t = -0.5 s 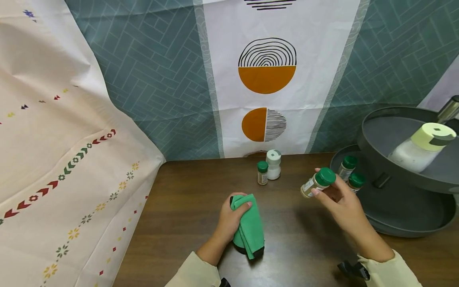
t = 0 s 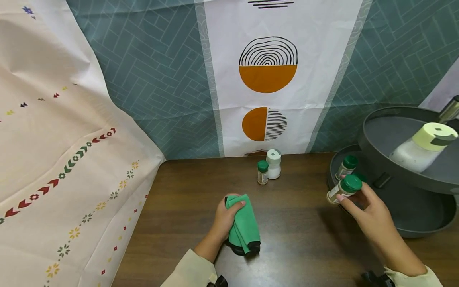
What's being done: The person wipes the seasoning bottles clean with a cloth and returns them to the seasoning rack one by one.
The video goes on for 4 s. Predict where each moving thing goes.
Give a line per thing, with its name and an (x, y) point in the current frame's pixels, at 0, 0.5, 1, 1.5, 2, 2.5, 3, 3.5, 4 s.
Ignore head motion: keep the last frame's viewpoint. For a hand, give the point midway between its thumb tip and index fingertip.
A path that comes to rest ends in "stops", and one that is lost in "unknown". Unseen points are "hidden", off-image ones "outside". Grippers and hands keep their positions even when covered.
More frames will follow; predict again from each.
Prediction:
green-capped spice bottle with tan powder: (344, 190) (372, 195) (372, 199) (372, 200) (363, 196) (353, 188) (347, 182) stops
right hand: (339, 189) (368, 195) (373, 199) (372, 201) (363, 197) (353, 190) (350, 183) (349, 177) (304, 180)

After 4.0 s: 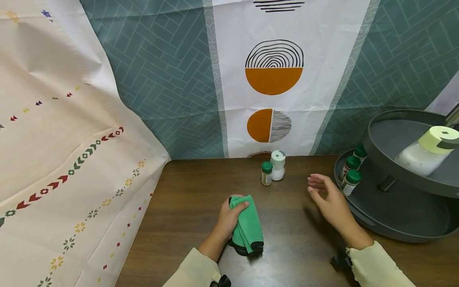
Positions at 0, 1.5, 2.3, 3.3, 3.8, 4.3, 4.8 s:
green cloth: (247, 225) (247, 225) (248, 225) (244, 212) (242, 217) stops
green-capped spice bottle with grainy seasoning: (266, 174) (263, 175) (260, 185) (273, 194) (275, 194) (271, 199) (276, 194)
left hand: (245, 201) (245, 201) (246, 201) (252, 187) (255, 196) stops
right hand: (308, 181) (266, 175) (257, 184) (265, 191) (266, 192) (263, 199) (267, 193)

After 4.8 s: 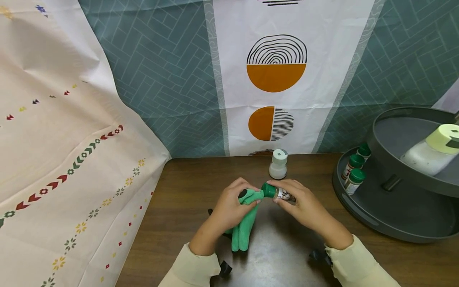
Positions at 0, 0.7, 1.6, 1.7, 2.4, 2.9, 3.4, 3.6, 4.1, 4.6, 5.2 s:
green cloth: (245, 219) (245, 220) (246, 220) (246, 218) (251, 206) (260, 216) (268, 227) (265, 222) (264, 224) (269, 231) (262, 219)
green-capped spice bottle with grainy seasoning: (278, 193) (275, 200) (278, 198) (277, 199) (274, 200) (278, 201) (283, 195) (280, 197) (279, 200) (287, 195) (278, 201)
left hand: (258, 197) (259, 196) (260, 197) (259, 195) (254, 185) (267, 197) (274, 201) (268, 194) (266, 193) (277, 204) (263, 189)
right hand: (269, 192) (266, 199) (267, 197) (266, 198) (268, 192) (273, 188) (282, 180) (277, 183) (275, 186) (289, 178) (274, 187)

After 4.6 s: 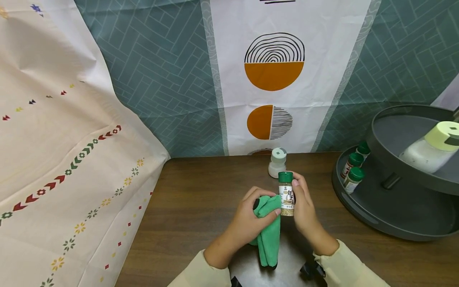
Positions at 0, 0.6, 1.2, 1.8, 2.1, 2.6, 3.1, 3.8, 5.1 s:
green cloth: (268, 230) (261, 218) (268, 231) (262, 221) (264, 224) (268, 231) (263, 221) (269, 233) (269, 233)
green-capped spice bottle with grainy seasoning: (286, 194) (277, 200) (286, 195) (277, 200) (280, 201) (286, 196) (276, 202) (286, 195) (286, 195)
left hand: (276, 203) (262, 188) (274, 204) (263, 192) (267, 196) (275, 204) (262, 192) (276, 205) (277, 206)
right hand: (287, 177) (272, 185) (286, 179) (272, 186) (275, 186) (284, 181) (271, 190) (286, 181) (286, 179)

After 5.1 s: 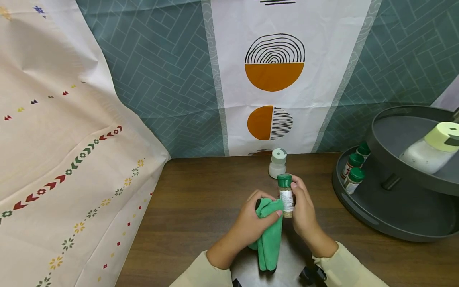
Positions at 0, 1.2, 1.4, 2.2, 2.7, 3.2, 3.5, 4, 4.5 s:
green cloth: (269, 234) (270, 232) (271, 231) (265, 221) (263, 221) (267, 227) (266, 225) (264, 222) (267, 229)
green-capped spice bottle with grainy seasoning: (286, 195) (284, 187) (287, 185) (285, 181) (287, 180) (288, 179) (285, 180) stops
left hand: (277, 206) (280, 209) (281, 210) (269, 195) (267, 195) (273, 201) (271, 198) (268, 196) (274, 203)

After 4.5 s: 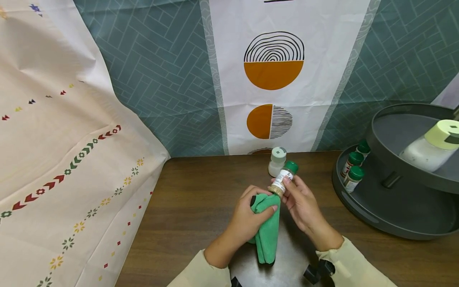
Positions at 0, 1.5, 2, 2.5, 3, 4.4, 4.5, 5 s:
green cloth: (267, 228) (259, 218) (252, 211) (247, 210) stops
green-capped spice bottle with grainy seasoning: (284, 179) (294, 176) (319, 175) (346, 179) (367, 184) (369, 196) stops
left hand: (273, 202) (263, 191) (251, 186) (245, 186) stops
right hand: (281, 176) (291, 173) (315, 172) (341, 178) (364, 184) (369, 194) (370, 193) (378, 185)

